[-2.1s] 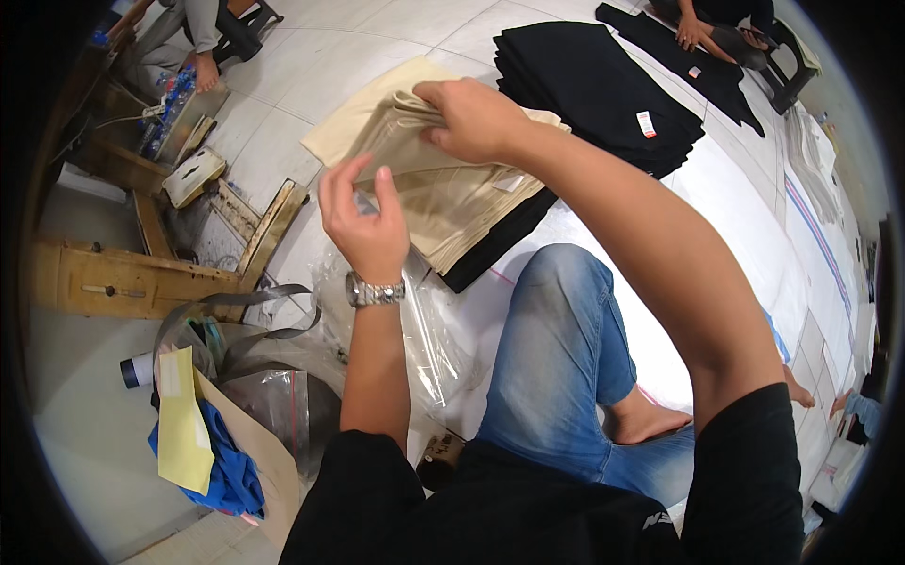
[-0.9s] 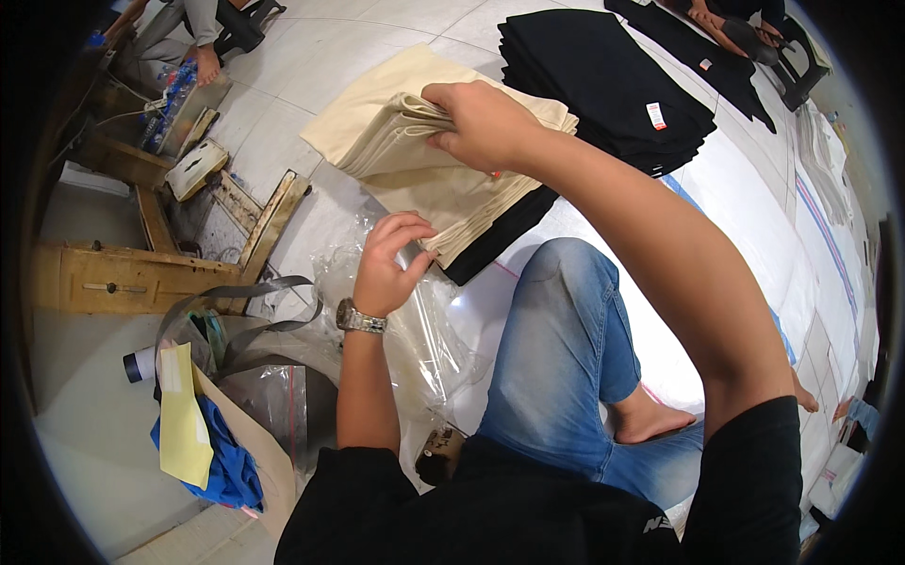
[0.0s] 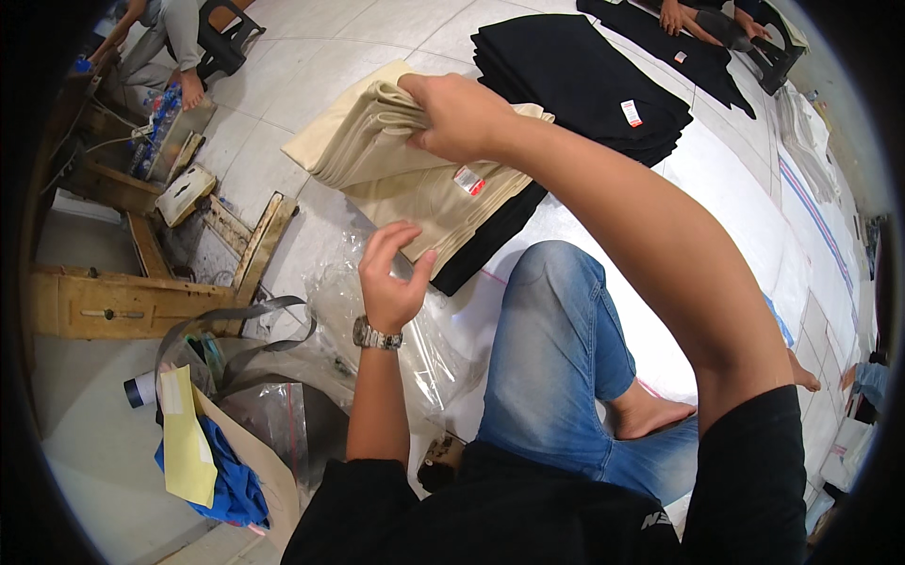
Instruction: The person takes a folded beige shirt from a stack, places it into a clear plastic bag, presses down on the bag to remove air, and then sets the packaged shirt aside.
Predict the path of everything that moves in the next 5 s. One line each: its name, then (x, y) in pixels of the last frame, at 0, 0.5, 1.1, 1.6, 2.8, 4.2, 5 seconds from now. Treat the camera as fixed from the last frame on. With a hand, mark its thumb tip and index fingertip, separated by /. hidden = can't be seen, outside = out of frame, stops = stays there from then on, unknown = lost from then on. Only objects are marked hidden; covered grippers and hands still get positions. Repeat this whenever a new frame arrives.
stack of folded beige shirts: (361, 124) (410, 133) (411, 114) (698, 185) (693, 292) (692, 294) (698, 253)
left hand: (422, 247)/(413, 227) (402, 222)/(387, 192) (343, 156)/(332, 130) (354, 20)/outside (645, 287)/(623, 269) (539, 251)/(532, 222) (645, 236)/(637, 224)
right hand: (417, 139)/(412, 104) (442, 232)/(422, 184) (519, 129)/(503, 92) unknown

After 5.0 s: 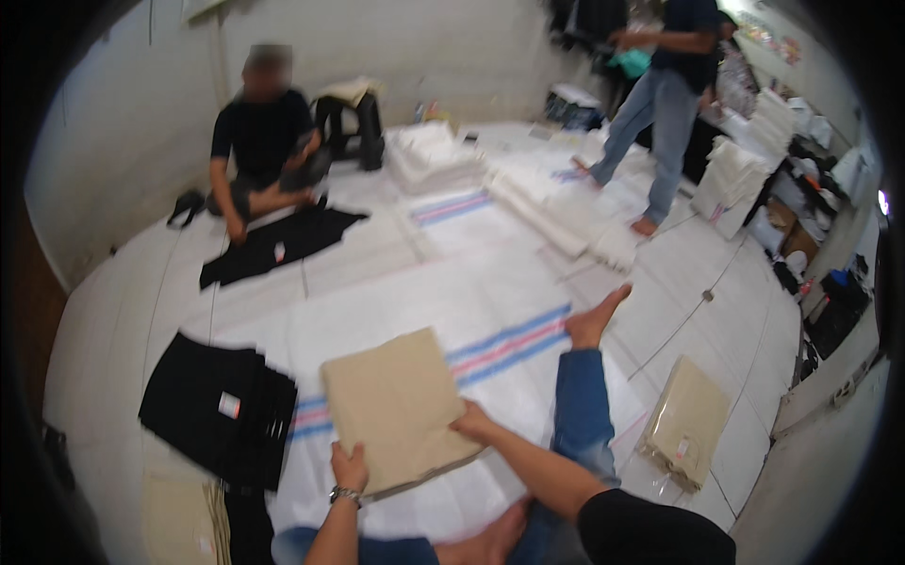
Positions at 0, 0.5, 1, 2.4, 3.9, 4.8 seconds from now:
stack of folded beige shirts: (399, 410) (360, 354) stops
left hand: (358, 444)/(348, 440) (370, 486)/(368, 468) unknown
right hand: (448, 424)/(446, 401) (456, 272)/(466, 237) (591, 15)/outside (261, 531)/(237, 519) outside outside/(204, 551)

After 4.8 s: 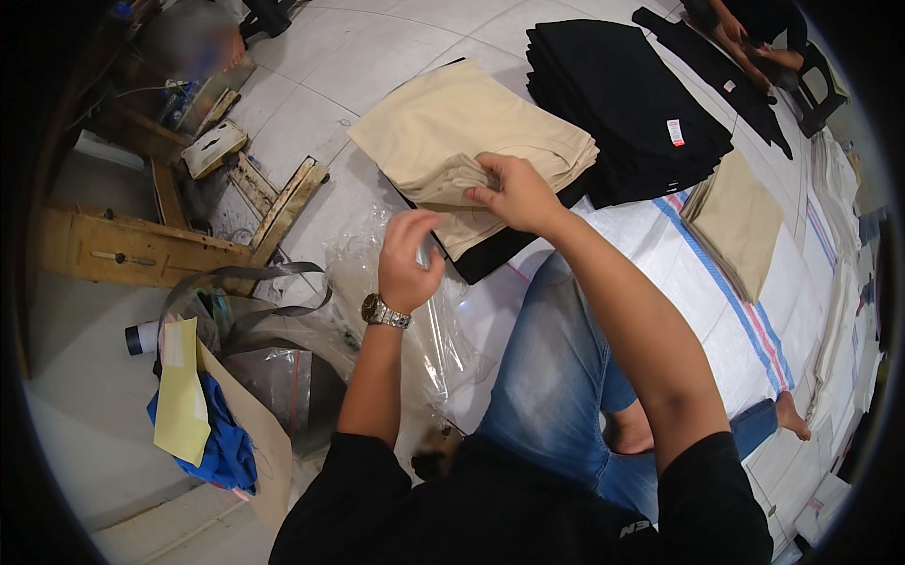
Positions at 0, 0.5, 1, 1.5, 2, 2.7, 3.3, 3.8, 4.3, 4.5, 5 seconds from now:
bundle of clear plastic bags: hidden hidden hidden hidden hidden hidden hidden (861, 348) (818, 377) (747, 400) (760, 432)
black tie string: hidden hidden hidden hidden hidden hidden hidden (779, 301) (736, 342) (669, 347) (674, 348)
blue thread snips: hidden hidden hidden (646, 526) (619, 532) hidden hidden hidden hidden hidden hidden
left hand: (442, 238)/(442, 218) (432, 209)/(431, 200) (530, 290)/(533, 277) (606, 293)/(612, 267) (612, 293)/(615, 267) (818, 505)/(821, 483) unknown
right hand: (471, 195)/(475, 171) (465, 199)/(470, 168) (687, 345)/(693, 338) (687, 502)/(692, 505) (601, 534)/(614, 535) (710, 445)/(724, 444) (726, 426)/(737, 427) (758, 341)/(765, 358) (707, 368)/(701, 361) (656, 407)/(655, 402) (678, 382)/(676, 386)

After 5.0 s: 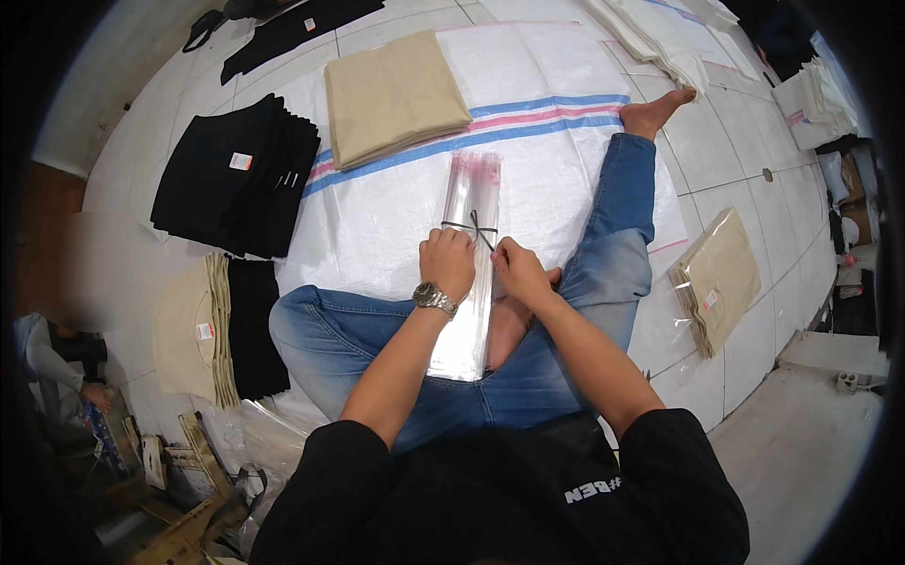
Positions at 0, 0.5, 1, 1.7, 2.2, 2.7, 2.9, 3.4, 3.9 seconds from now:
bundle of clear plastic bags: (465, 266) (454, 262) (446, 260) (426, 258) (329, 258) (558, 228) (794, 320) (709, 416) (740, 399)
black tie string: (477, 230) (479, 236) (479, 235) (425, 251) stops
left hand: (475, 249)/(468, 246) (470, 267)/(470, 257) (471, 266)/(457, 240) (477, 265)/(447, 238) (487, 258)/(414, 219) (535, 271)/(533, 234) (631, 250)/(631, 229) (424, 220)/(419, 206) (356, 243)/(349, 232)
right hand: (494, 255)/(503, 256) (485, 318)/(485, 317) (479, 266)/(482, 262) (498, 256)/(513, 247) (472, 274)/(481, 228) (563, 291)/(608, 234) (695, 340)/(711, 322) (671, 445)/(681, 448) (659, 407)/(663, 413)

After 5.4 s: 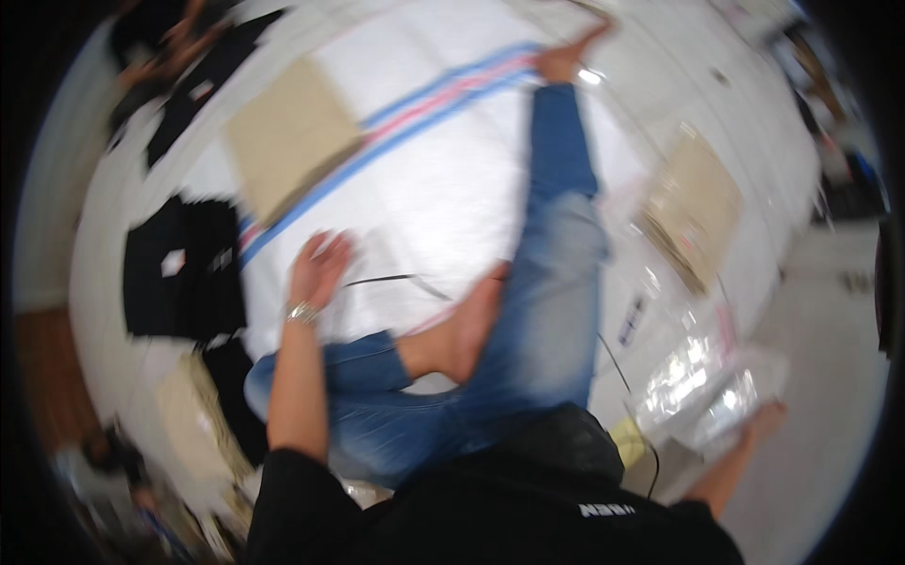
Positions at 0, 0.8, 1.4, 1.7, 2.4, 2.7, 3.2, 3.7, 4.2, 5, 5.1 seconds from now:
clear plastic bag: (735, 400) (405, 209) (419, 215) (406, 228) (378, 241) (384, 237) (386, 249) (407, 236) (397, 243) (349, 233) (373, 235)
black tie string: (399, 278) (399, 278) (399, 278) (399, 278) (399, 278) (481, 252) (615, 234) hidden hidden hidden hidden
left hand: (318, 235)/(329, 234) (299, 154)/(312, 166) (378, 278)/(360, 247) (349, 260)/(302, 245) (349, 295)/(338, 284) (325, 291)/(316, 279) (342, 279)/(324, 262) (409, 292)/(406, 288) (412, 288)/(409, 287) (325, 256)/(305, 224) (331, 272)/(312, 249)
right hand: (751, 387)/(757, 388) (444, 278)/(438, 273) (481, 223)/(503, 190) (463, 217)/(471, 201) (455, 196)/(452, 181) (488, 260)/(488, 252) (709, 246)/(703, 258) (662, 279)/(671, 256) (454, 260)/(465, 245) (433, 291)/(439, 233) (431, 274)/(429, 231)

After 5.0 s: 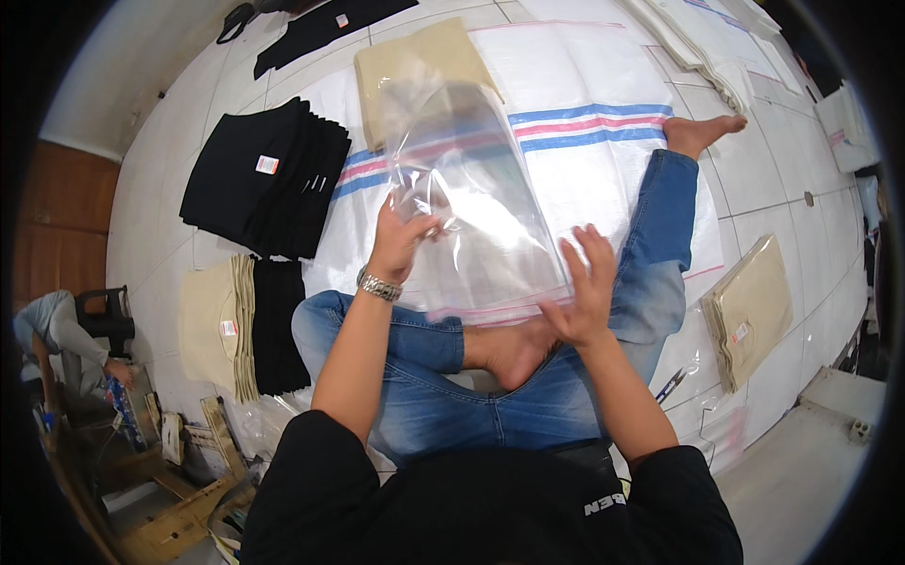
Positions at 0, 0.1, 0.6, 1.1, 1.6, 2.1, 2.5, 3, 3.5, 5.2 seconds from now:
clear plastic bag: (464, 205) (479, 216) (489, 225) (480, 216) (481, 221) (486, 221) (485, 222) (485, 222) (485, 222) (498, 225)
left hand: (439, 215)/(427, 177) (425, 233)/(412, 204) (499, 279)/(495, 272) (480, 239)/(480, 231) (398, 164)/(404, 164) (408, 172)/(411, 170) (390, 179)/(391, 174) (388, 219)/(386, 208) (401, 181)/(403, 180) (432, 268)/(426, 263)
right hand: (535, 289)/(565, 240) (527, 274)/(542, 235) (535, 285)/(532, 278) (537, 254)/(540, 244) (483, 129)/(483, 131) (484, 127)/(481, 130) (686, 290)/(683, 293) (663, 423)/(672, 417) (627, 227)/(632, 210) (570, 239)/(575, 237)

